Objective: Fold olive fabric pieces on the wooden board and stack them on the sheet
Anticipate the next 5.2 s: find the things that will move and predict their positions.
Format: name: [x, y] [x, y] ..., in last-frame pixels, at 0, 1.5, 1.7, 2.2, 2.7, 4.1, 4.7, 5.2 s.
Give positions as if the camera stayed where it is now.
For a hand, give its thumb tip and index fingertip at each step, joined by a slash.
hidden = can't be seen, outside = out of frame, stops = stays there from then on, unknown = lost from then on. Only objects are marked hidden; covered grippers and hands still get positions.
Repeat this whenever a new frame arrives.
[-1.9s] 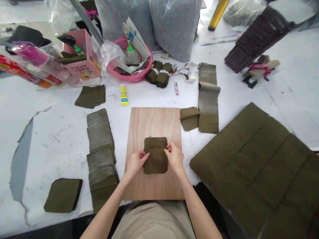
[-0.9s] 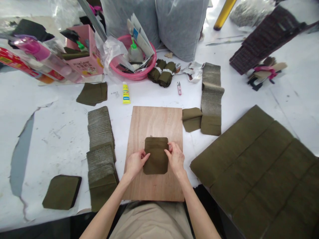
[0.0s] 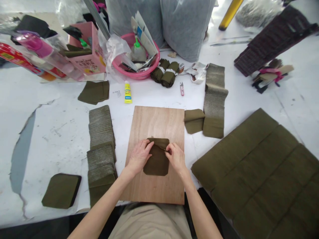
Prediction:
left hand: [150, 153]/[154, 143] [148, 156]/[143, 164] [148, 156]/[143, 164] [148, 156]/[143, 163] [148, 157]/[144, 164] [149, 157]/[144, 164] [149, 155]/[154, 145] [150, 155]/[148, 153]
right hand: [169, 152]/[167, 152] [168, 152]/[169, 143] [167, 152]/[169, 144] [167, 152]/[170, 143] [167, 152]/[170, 144] [166, 148]/[167, 148] [168, 155]/[165, 155] [167, 152]/[169, 142]

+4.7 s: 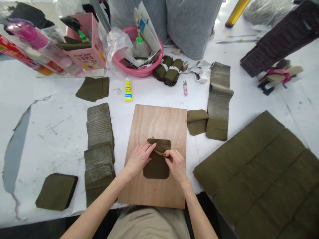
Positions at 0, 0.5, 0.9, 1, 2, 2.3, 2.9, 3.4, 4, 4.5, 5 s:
left hand: [150, 156]/[155, 146] [150, 156]/[149, 154] [149, 159]/[144, 165] [149, 159]/[143, 165] [148, 160]/[143, 163] [148, 155]/[148, 147] [151, 157]/[152, 145] [152, 166]/[153, 153] [151, 169]/[154, 157] [150, 165]/[153, 158] [152, 164]/[153, 162]
right hand: [169, 157]/[166, 157] [168, 153]/[171, 143] [168, 153]/[171, 144] [168, 153]/[171, 144] [168, 153]/[171, 144] [159, 160]/[160, 149] [160, 174]/[158, 162] [161, 168]/[162, 156] [162, 168]/[164, 156] [169, 150]/[168, 146] [167, 146]/[167, 146]

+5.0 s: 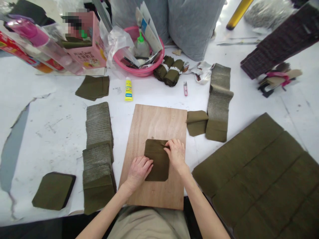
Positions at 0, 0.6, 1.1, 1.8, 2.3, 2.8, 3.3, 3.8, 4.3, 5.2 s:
olive fabric piece with rounded corners: [157, 161] [156, 165] [156, 164] [154, 172] [172, 193] outside outside outside outside outside
left hand: [151, 165]/[152, 162] [151, 157]/[154, 145] [152, 155]/[151, 152] [149, 166]/[152, 161] [169, 187]/[169, 175] [231, 230]/[224, 212] outside outside outside outside
right hand: [166, 147]/[167, 147] [168, 159]/[165, 157] [165, 159]/[166, 163] [164, 165]/[163, 163] [185, 191]/[183, 184] outside outside outside outside outside

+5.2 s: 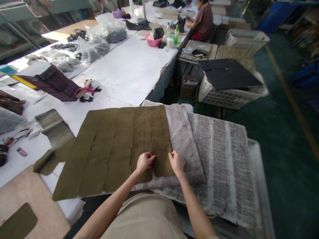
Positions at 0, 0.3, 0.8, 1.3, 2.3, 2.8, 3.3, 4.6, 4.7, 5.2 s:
olive fabric piece with rounded corners: [162, 159] [162, 159] [162, 160] [162, 160] [160, 159] [156, 169] stops
olive fabric piece with rounded corners: [19, 223] [19, 223] [19, 223] [19, 223] [19, 223] [19, 223] [19, 223] [30, 224] [27, 225] outside
left hand: [155, 156]/[152, 160] [155, 156]/[152, 160] [155, 156]/[152, 160] [155, 155]/[152, 160] [154, 156]/[152, 157] [150, 166]/[150, 163] [64, 222]/[67, 216] outside outside outside
right hand: [170, 154]/[171, 157] [170, 154]/[171, 157] [170, 154]/[171, 157] [170, 154]/[172, 157] [159, 160]/[159, 149] unknown

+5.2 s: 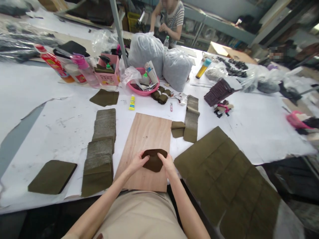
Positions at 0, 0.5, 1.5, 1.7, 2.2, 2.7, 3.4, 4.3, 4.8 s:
olive fabric piece with rounded corners: [154, 160] [155, 170] [175, 192] [174, 192] [172, 199] [175, 201] [181, 203] [193, 211] [215, 227]
left hand: [151, 156]/[153, 152] [155, 165]/[156, 163] [174, 193]/[173, 184] [176, 195]/[173, 189] [174, 200]/[172, 193] [176, 206]/[174, 194] [183, 207]/[180, 200] [201, 215]/[195, 202] [224, 230]/[218, 217]
right hand: [159, 153]/[158, 151] [163, 166]/[161, 163] [181, 191]/[179, 186] [181, 193]/[179, 188] [183, 199]/[180, 194] [184, 200]/[181, 196] [191, 204]/[188, 197] unknown

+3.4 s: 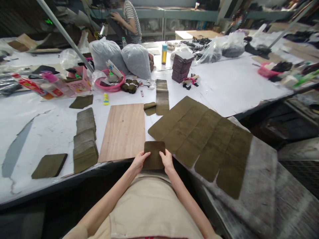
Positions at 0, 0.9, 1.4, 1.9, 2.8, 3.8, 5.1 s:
olive fabric piece with rounded corners: [154, 155] [169, 160] [189, 166] [202, 172] [209, 174] [204, 171] [207, 171]
left hand: [151, 154]/[152, 153] [169, 157]/[168, 153] [190, 162]/[189, 159] [202, 166]/[198, 164] [208, 168]/[204, 166] [199, 164]/[197, 162] [199, 163]/[198, 159]

